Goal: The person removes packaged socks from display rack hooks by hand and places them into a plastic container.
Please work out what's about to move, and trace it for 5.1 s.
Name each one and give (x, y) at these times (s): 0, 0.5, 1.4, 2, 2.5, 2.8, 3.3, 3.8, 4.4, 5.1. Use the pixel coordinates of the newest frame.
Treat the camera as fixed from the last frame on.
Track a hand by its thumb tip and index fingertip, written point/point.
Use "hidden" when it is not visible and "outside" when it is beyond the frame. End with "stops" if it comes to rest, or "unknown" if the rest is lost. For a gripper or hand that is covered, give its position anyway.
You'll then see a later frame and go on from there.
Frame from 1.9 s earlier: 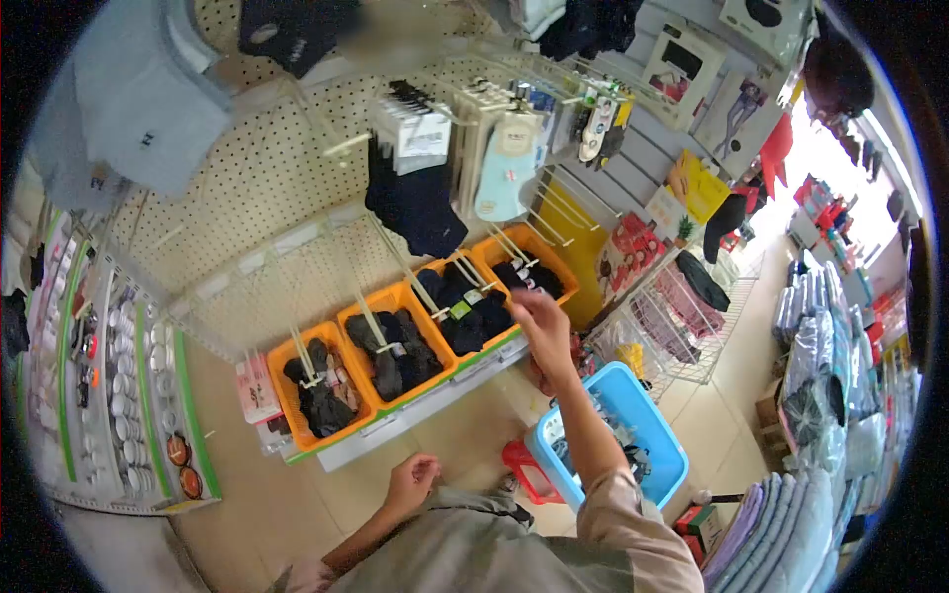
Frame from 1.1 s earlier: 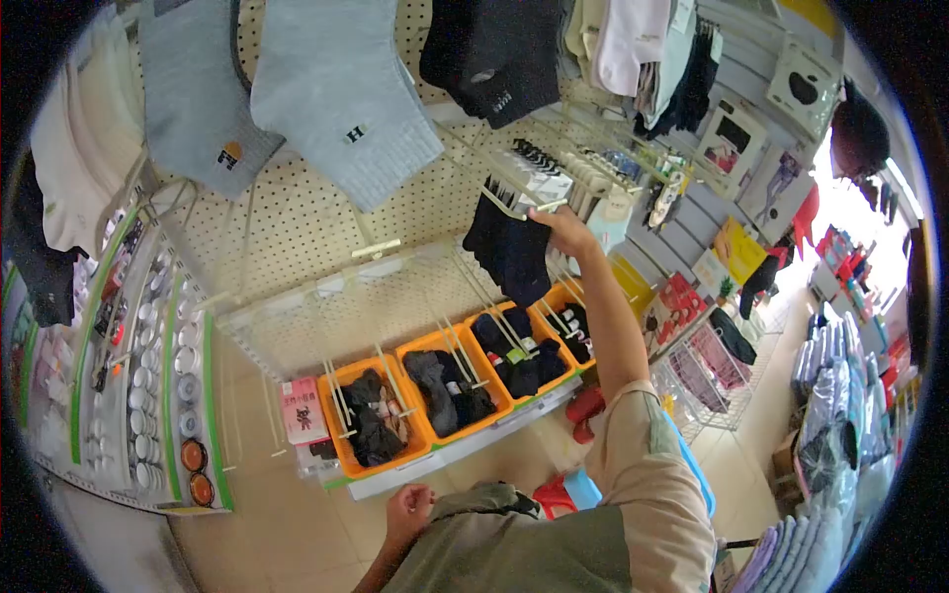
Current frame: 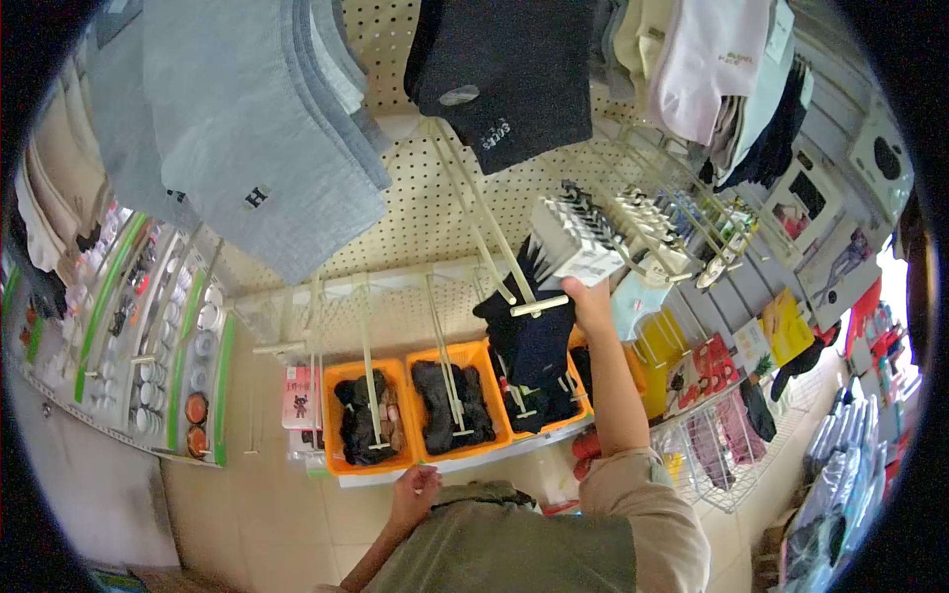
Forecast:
bunch of dark socks with white header cards: (546, 294) (581, 347) (604, 420) (661, 533) (704, 547) (664, 566) (621, 529) (601, 515) stops
left hand: (435, 477)/(433, 472) (436, 485)/(436, 480) (422, 552)/(425, 548) (495, 574)/(487, 521) outside/(674, 545) (640, 575)/(644, 554) (599, 538)/(597, 516) (525, 553)/(518, 547) (534, 554)/(532, 549) (539, 519)/(539, 505)
right hand: (557, 279)/(569, 247) (600, 335)/(606, 300) (631, 380)/(634, 348) (705, 501)/(699, 459) (744, 535)/(739, 518) (703, 555)/(696, 548) (643, 524)/(645, 515) (623, 506)/(622, 507) (638, 526)/(632, 523) (668, 330)/(679, 296)

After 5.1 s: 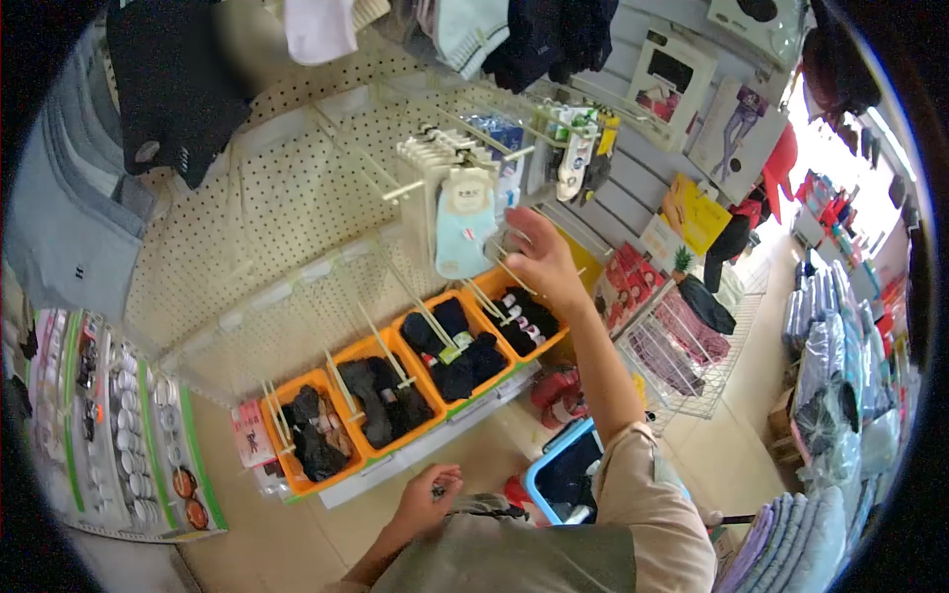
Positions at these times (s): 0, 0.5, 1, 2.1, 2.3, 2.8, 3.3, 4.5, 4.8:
bunch of packaged light blue no-show socks: (455, 208) (428, 204) (430, 211) (552, 298) (599, 344) (667, 452) (620, 499) (559, 498) (560, 495)
left hand: (459, 485)/(456, 469) (414, 486)/(410, 471) (409, 480)/(405, 464) (494, 495)/(493, 478) (517, 508)/(516, 494) (558, 545)/(562, 533) (576, 547)/(578, 535) (555, 534)/(557, 521) (559, 534)/(560, 521)
right hand: (508, 253)/(517, 213) (436, 206)/(439, 182) (434, 213)/(437, 182) (545, 297)/(541, 258) (596, 346)/(595, 301) (685, 438)/(681, 433) (626, 492)/(625, 488) (551, 505)/(562, 486) (555, 507)/(571, 480)

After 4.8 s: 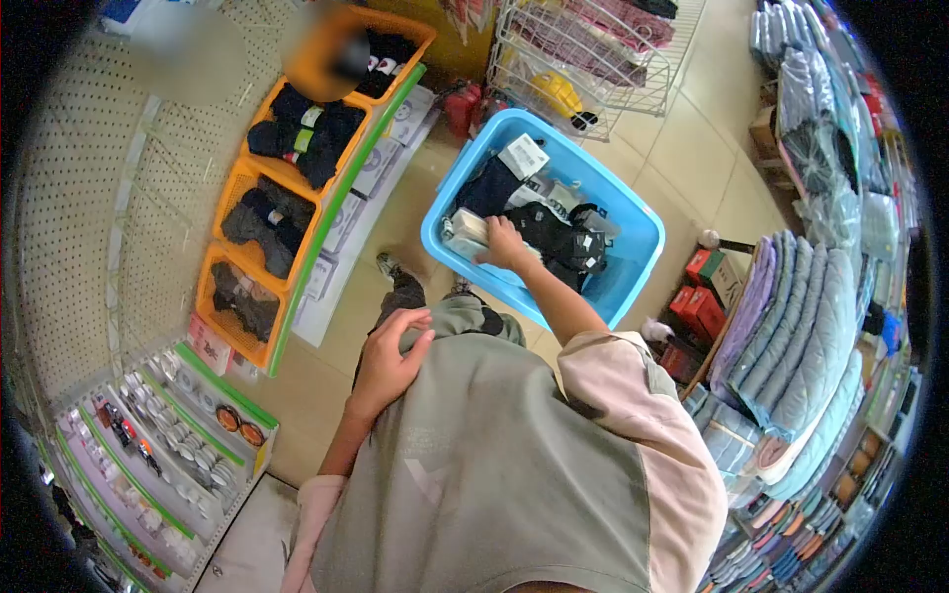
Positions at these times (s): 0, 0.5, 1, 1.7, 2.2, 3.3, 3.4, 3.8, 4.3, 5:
bunch of packaged white socks with blue labels: outside outside outside (137, 11) (163, 1) (163, 6) (167, 6) (169, 6) outside (540, 197)
left hand: (430, 335)/(426, 314) (425, 331)/(421, 311) (369, 332)/(366, 313) (244, 337)/(238, 321) (234, 331)/(229, 316) (231, 331)/(228, 316) (231, 331)/(228, 316) (241, 328)/(238, 312) (255, 323)/(250, 307) (380, 332)/(378, 310)
right hand: (478, 263)/(489, 223) (486, 269)/(499, 217) (358, 67)/(369, 46) outside outside unknown

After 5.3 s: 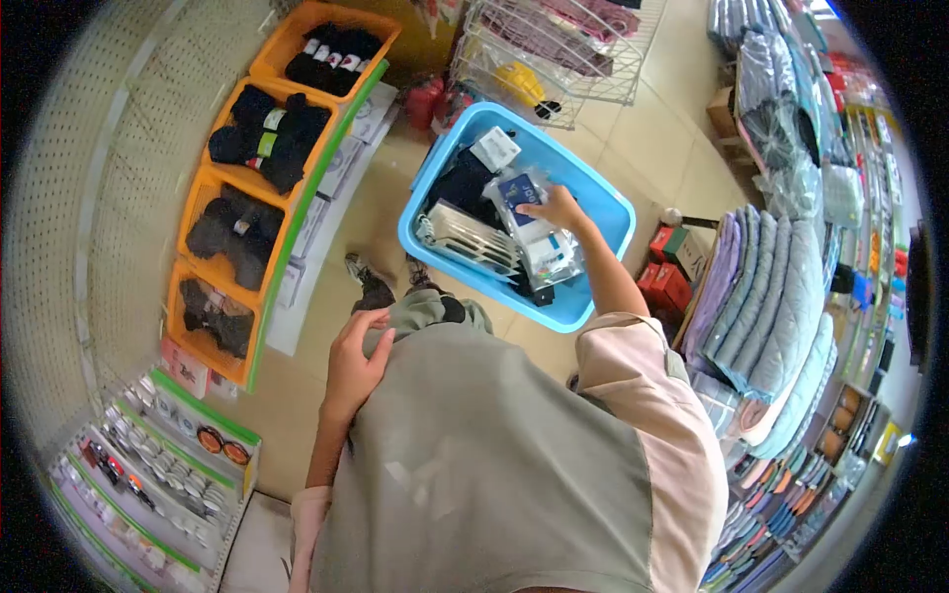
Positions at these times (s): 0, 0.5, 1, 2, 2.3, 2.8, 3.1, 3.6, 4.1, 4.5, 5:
bunch of packaged white socks with blue labels: (535, 227) (549, 221) (554, 211) (544, 189) stops
left hand: (391, 332)/(386, 314) (407, 328)/(402, 309) (411, 333)/(408, 315) (413, 332)/(409, 314) (412, 325)/(407, 308) (364, 314)/(357, 295) (281, 288)/(274, 267) (196, 256)/(195, 241) (194, 230)/(196, 212) (196, 227)/(196, 209) (211, 242)/(209, 222)
right hand: (523, 207)/(536, 197) (577, 195)/(563, 203) (588, 221)/(571, 210) (570, 192)/(561, 190) (573, 201)/(561, 199) outside unknown

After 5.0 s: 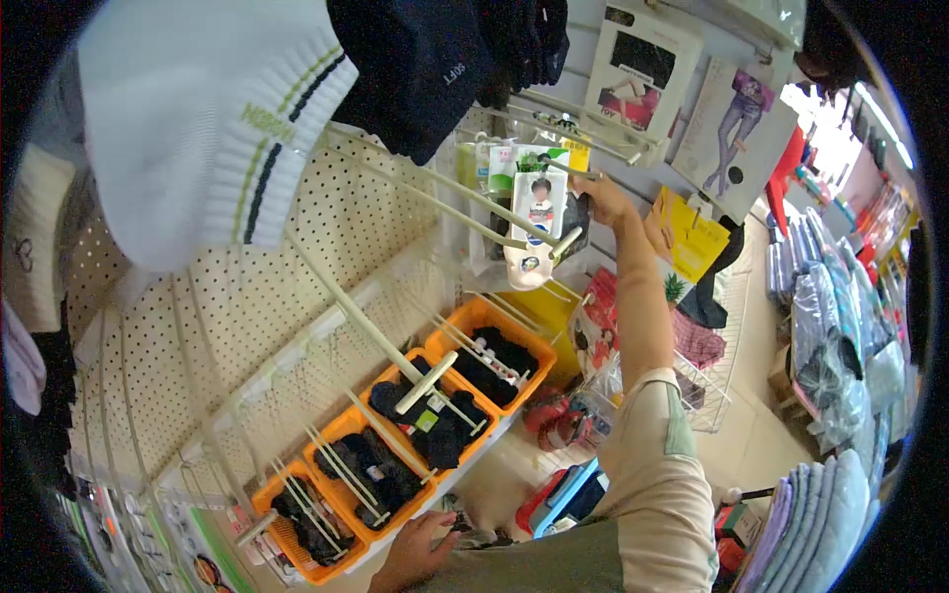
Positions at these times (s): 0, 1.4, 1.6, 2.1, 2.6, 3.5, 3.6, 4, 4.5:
bunch of packaged dark socks with yellow labels: (575, 190) (667, 252) (691, 290) (703, 522) (652, 543) stops
left hand: (460, 537)/(455, 519) (475, 545)/(475, 525) (488, 556)/(490, 536) outside/(566, 581) outside outside outside outside outside/(544, 587)
right hand: (570, 179)/(563, 174) (681, 206)/(664, 205) (725, 248)/(698, 240) (732, 499)/(717, 494) (658, 546)/(652, 540) (648, 557)/(651, 563) (649, 557)/(659, 560) (639, 529)/(639, 531) (632, 354)/(633, 333)

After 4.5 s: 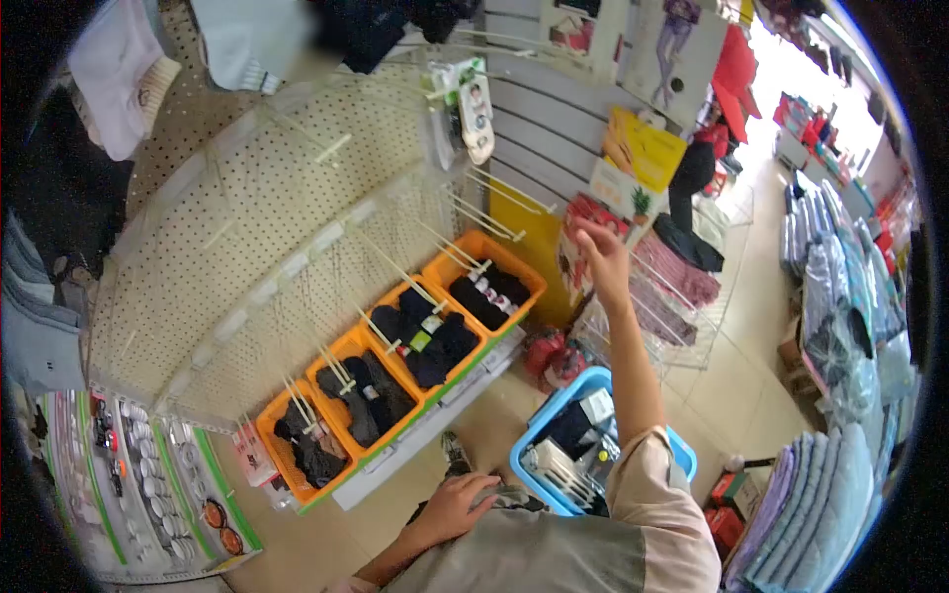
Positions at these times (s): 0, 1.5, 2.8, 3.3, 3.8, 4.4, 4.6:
bunch of packaged beige and gray liner socks with green-white labels: (466, 114) (482, 129) (640, 311) (615, 441) (580, 421) stops
left hand: (495, 500)/(496, 481) (433, 423)/(430, 405) (501, 488)/(505, 472) (556, 520)/(562, 505) (533, 530)/(536, 513) (494, 562)/(497, 546) (471, 584)/(473, 570)
right hand: (579, 237)/(583, 223) (482, 111)/(483, 107) (678, 261)/(661, 264) (635, 422)/(628, 427) (595, 398)/(599, 407) (620, 421)/(635, 427) (594, 469)/(597, 470)

